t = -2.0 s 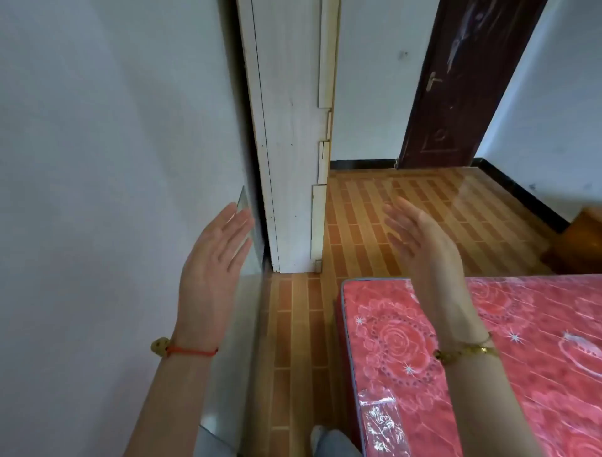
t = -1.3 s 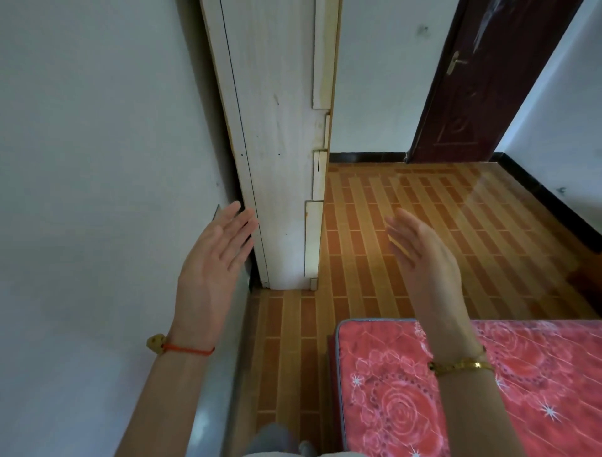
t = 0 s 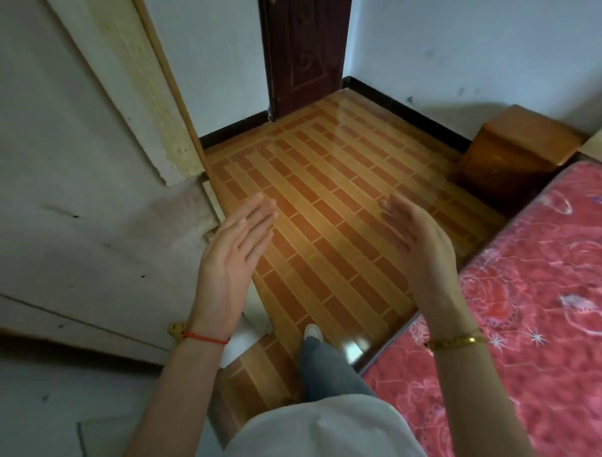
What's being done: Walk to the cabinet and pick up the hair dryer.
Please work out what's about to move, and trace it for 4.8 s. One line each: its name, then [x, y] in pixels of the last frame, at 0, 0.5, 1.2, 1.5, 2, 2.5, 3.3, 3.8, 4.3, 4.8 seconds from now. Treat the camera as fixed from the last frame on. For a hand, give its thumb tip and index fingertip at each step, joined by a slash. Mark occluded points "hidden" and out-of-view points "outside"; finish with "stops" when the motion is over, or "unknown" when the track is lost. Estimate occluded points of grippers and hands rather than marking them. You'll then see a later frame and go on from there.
left hand: [243, 220]/[264, 196] [311, 99]/[323, 91] [315, 44]/[322, 39] [304, 14]/[309, 11] outside outside [178, 17]/[165, 16] [140, 29]/[123, 28] [141, 41]/[122, 36] [129, 50]/[109, 51]
right hand: [413, 207]/[391, 196] [443, 115]/[425, 109] [419, 49]/[407, 49] [394, 11]/[384, 11] outside outside outside/[174, 4] [126, 11]/[118, 15] [107, 19]/[102, 23] [74, 36]/[72, 45]

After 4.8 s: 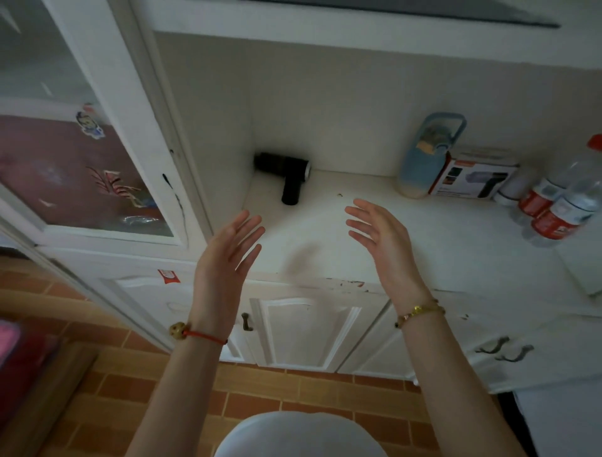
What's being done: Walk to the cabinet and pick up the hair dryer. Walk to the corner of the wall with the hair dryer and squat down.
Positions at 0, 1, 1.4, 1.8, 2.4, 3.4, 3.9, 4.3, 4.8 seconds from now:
black handheld hair dryer: [289, 169] [289, 167] [297, 169] [322, 177] [358, 232] [350, 262] [354, 262] [358, 255] [371, 270]
left hand: [230, 235]/[247, 213] [236, 227]/[247, 215] [235, 231]/[244, 220] [256, 227]/[263, 218] [321, 224]/[317, 221] [296, 255]/[302, 244] [300, 256]/[307, 244] [305, 249]/[310, 235] [320, 256]/[325, 246]
right hand: [367, 209]/[352, 204] [284, 187]/[297, 189] [292, 186]/[301, 190] [324, 200]/[329, 214] [369, 275]/[370, 273] [366, 273]/[334, 287] [354, 271]/[340, 294] [355, 263]/[343, 285] [369, 273]/[346, 292]

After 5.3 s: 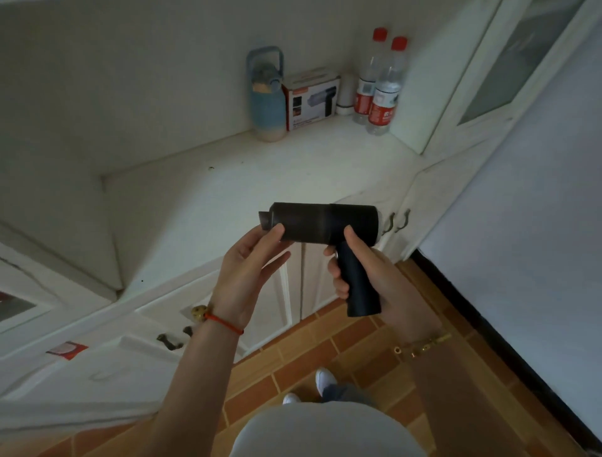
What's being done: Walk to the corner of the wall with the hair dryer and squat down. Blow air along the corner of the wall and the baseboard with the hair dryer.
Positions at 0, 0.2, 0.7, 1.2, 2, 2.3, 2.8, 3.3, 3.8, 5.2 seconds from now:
black handheld hair dryer: [337, 229] [376, 236] [533, 259] outside outside outside [554, 232] [481, 265] [449, 273] [421, 264]
left hand: [280, 231]/[287, 221] [323, 231]/[325, 222] [475, 241]/[469, 235] outside outside/[578, 193] [576, 190]/[560, 190] [522, 219]/[514, 217] [463, 256]/[463, 254] [431, 272]/[427, 268] [410, 280]/[409, 270]
right hand: [342, 231]/[326, 256] [383, 238]/[362, 262] [539, 263]/[507, 282] outside outside outside/[599, 215] [563, 227]/[534, 245] [482, 264]/[472, 273] [446, 274]/[444, 280] [418, 266]/[425, 263]

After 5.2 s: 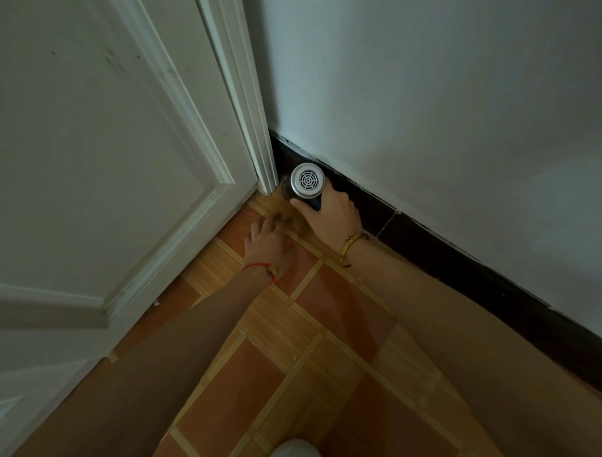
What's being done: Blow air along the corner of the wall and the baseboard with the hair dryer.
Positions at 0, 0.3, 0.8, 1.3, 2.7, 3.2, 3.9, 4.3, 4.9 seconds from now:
black handheld hair dryer: [303, 187] [312, 188] [326, 191] [326, 197] [347, 213] [359, 222] [386, 245] [407, 259] [434, 278]
left hand: [291, 245]/[285, 216] [294, 247]/[287, 216] [299, 250]/[289, 215] [300, 253]/[288, 217] [309, 274]/[301, 228] [318, 270]/[307, 230] [333, 282]/[327, 240] [345, 288]/[341, 245] [367, 299]/[364, 258]
right hand: [291, 197]/[318, 178] [299, 199]/[327, 183] [310, 202]/[333, 193] [310, 208]/[336, 193] [332, 226]/[358, 207] [343, 234]/[369, 215] [372, 254]/[399, 234] [392, 267]/[419, 247] [417, 285]/[444, 267]

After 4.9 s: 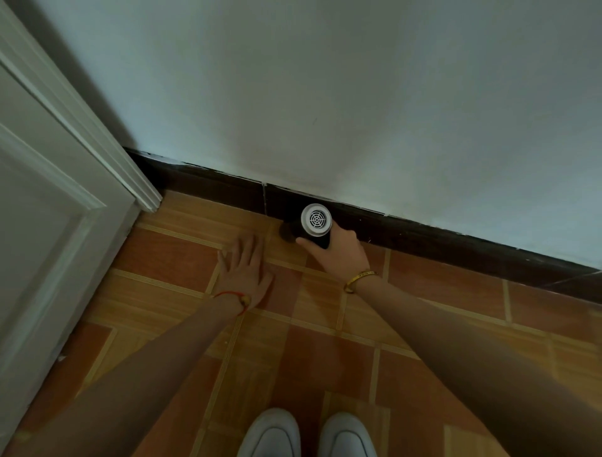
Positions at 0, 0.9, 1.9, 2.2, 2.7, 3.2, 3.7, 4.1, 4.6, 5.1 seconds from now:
black handheld hair dryer: [310, 226] [327, 232] [348, 235] [355, 237] [368, 241] [379, 243] [398, 249] [411, 254] [432, 260] [442, 263]
left hand: [272, 266]/[259, 234] [286, 267]/[275, 237] [303, 269]/[295, 239] [308, 269]/[303, 239] [314, 268]/[309, 239] [322, 271]/[316, 241] [339, 277]/[335, 246] [353, 280]/[352, 250] [368, 279]/[367, 251] [376, 282]/[380, 253]
right hand: [297, 235]/[317, 216] [313, 242]/[332, 224] [335, 245]/[350, 229] [340, 247]/[356, 234] [352, 249]/[367, 236] [364, 252]/[379, 241] [383, 257]/[399, 248] [396, 261]/[412, 253] [415, 266]/[431, 263] [424, 270]/[440, 267]

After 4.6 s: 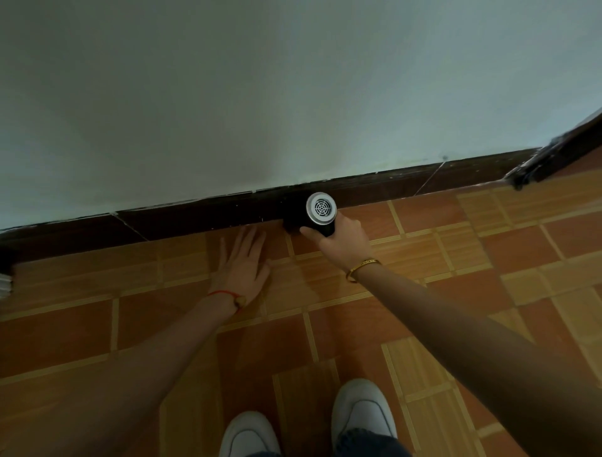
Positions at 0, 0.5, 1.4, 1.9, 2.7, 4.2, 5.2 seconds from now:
black handheld hair dryer: [314, 214] [324, 213] [343, 212] [364, 207] [392, 204] [448, 199] [476, 192]
left hand: [269, 257]/[262, 230] [280, 255]/[274, 227] [299, 258]/[291, 233] [313, 259]/[305, 230] [351, 262]/[340, 234] [396, 244]/[396, 214] [417, 240]/[417, 212]
right hand: [299, 227]/[317, 217] [309, 226]/[326, 216] [329, 223]/[347, 212] [354, 220]/[370, 212] [379, 212]/[397, 204] [435, 205]/[451, 199] [463, 195]/[474, 204]

